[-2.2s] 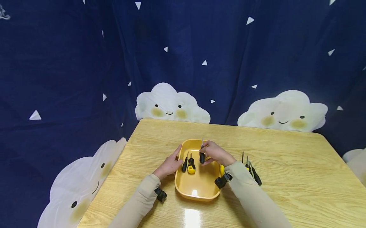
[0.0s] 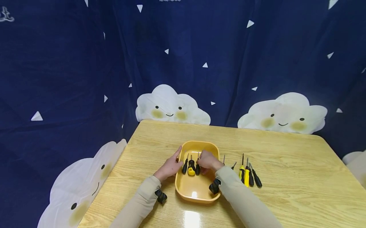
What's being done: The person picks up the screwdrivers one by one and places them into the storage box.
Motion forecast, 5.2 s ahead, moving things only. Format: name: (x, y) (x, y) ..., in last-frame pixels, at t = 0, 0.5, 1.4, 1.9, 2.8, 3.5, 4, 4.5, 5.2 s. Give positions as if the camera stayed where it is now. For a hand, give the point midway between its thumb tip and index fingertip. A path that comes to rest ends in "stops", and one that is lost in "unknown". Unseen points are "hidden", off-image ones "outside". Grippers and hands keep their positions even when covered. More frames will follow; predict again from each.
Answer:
right hand: (201, 163) (199, 160) (216, 147) (240, 151) (253, 166) (256, 172) (257, 173) (258, 174) (258, 168)

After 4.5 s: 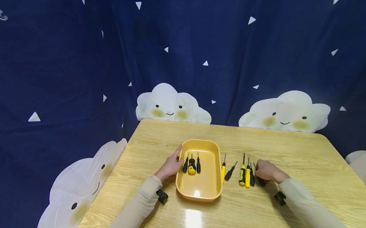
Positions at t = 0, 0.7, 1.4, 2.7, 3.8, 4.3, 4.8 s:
small black screwdriver: (260, 179) (262, 175) (258, 166) (238, 156) (217, 152) (208, 154) (203, 156)
right hand: (260, 174) (259, 168) (255, 158) (236, 147) (217, 144) (208, 146) (202, 149)

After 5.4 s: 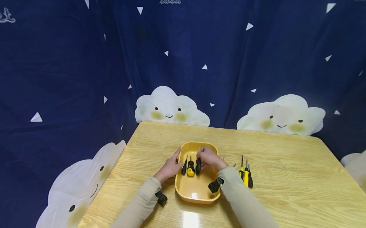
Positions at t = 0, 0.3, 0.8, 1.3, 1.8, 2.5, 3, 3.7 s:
right hand: (199, 155) (201, 158) (201, 162) (202, 163) (202, 162) (200, 155) (208, 147) (230, 148)

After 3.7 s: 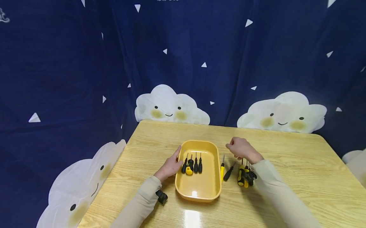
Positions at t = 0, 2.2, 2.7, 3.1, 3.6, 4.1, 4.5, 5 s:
black-handled screwdriver: (250, 175) hidden (256, 178) (258, 175) (252, 167) (241, 163) (232, 160) (220, 157)

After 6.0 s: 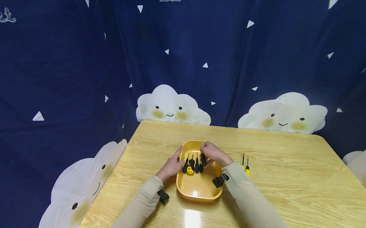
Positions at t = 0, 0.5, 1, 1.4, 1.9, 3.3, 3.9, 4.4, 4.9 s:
black-handled screwdriver: (203, 158) (201, 160) (199, 163) stops
right hand: (203, 150) (200, 154) (200, 157) (200, 158) (201, 158) (211, 147) (229, 149) (242, 158) (246, 167)

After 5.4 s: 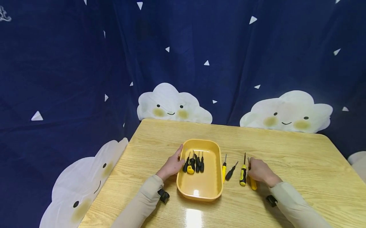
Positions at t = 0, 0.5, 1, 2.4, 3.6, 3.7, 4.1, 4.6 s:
yellow-handled screwdriver: (252, 178) (255, 178) (257, 177) (251, 168) (237, 156) (235, 155) (229, 153) (221, 152)
right hand: (252, 169) (255, 171) (256, 170) (250, 159) (235, 148) (233, 147) (228, 145) (220, 145)

